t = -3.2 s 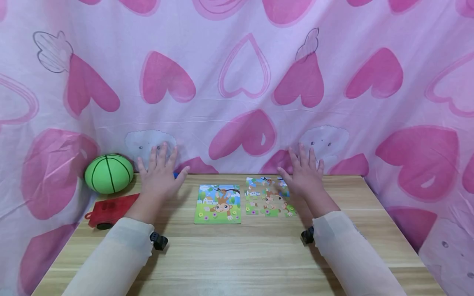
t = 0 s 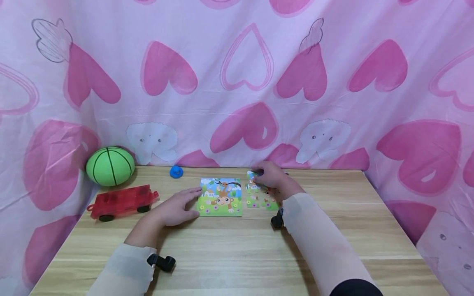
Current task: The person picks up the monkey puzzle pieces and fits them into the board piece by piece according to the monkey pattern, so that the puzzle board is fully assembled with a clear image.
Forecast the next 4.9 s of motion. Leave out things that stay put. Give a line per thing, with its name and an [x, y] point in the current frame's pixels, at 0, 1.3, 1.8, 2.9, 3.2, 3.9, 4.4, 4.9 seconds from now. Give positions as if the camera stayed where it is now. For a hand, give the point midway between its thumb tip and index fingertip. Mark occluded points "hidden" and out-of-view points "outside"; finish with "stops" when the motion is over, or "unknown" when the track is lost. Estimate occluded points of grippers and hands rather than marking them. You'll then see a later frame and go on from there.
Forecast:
sky and cloud corner puzzle piece: [252, 175] [240, 171] [216, 180] [207, 182] stops
right hand: [252, 175] [238, 169] [214, 179] [206, 185] [205, 187] [209, 178] [244, 165] [269, 168]

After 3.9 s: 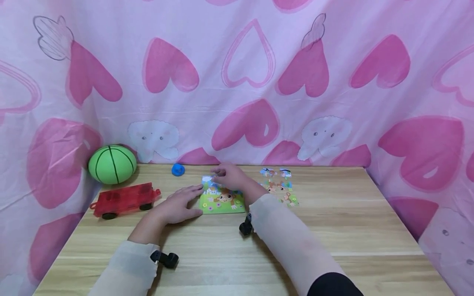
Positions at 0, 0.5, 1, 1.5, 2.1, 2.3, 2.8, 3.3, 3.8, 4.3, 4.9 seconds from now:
tree branch edge puzzle piece: [267, 173] [267, 173] [267, 173] [267, 173] [267, 172] [268, 171] [267, 171] [257, 169] [235, 176] [224, 179] [222, 179]
right hand: [211, 175] [246, 162] [270, 165] [270, 170] [272, 173] [271, 173] [271, 170] [259, 166] [236, 174] [224, 176] [221, 182]

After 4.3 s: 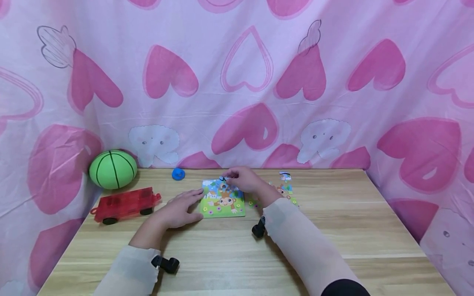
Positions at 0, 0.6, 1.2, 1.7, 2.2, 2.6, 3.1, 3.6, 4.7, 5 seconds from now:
right hand: [224, 179] [221, 185] [221, 186] [220, 188] [235, 174] [263, 168] [285, 168] [287, 175] [286, 172] [281, 169]

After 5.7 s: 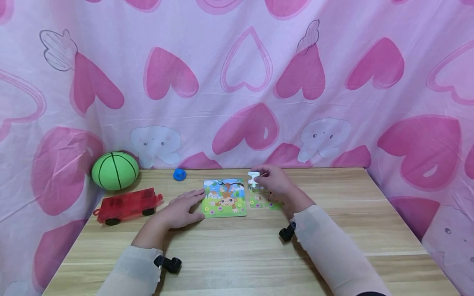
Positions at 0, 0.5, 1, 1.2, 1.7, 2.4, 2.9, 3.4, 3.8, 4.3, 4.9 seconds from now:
sky and branch corner puzzle piece: [254, 178] [240, 180] [236, 181] stops
right hand: [253, 175] [239, 180] [234, 183] [233, 183] [234, 186] [235, 185] [248, 178] [256, 181] [256, 185] stops

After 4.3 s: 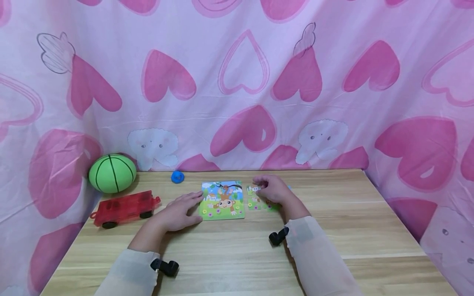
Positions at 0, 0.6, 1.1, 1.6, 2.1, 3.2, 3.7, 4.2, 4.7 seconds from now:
white lettering puzzle piece: [254, 189] [255, 187] [240, 190] [217, 194] [211, 194] stops
right hand: [255, 188] [256, 188] [239, 188] [216, 196] [210, 196] [208, 200] [208, 201] [216, 190] [252, 181]

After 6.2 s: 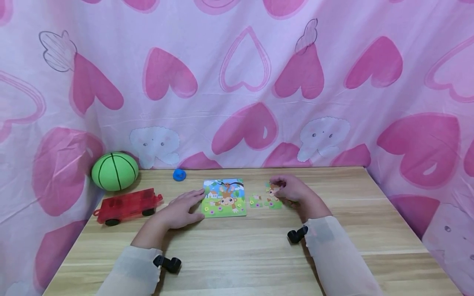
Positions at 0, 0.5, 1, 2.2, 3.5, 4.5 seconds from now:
monkey face center puzzle piece: [274, 188] [273, 187] [272, 186] [232, 190] [225, 193] [225, 194]
right hand: [273, 188] [273, 187] [273, 186] [231, 184] [223, 190] [231, 183]

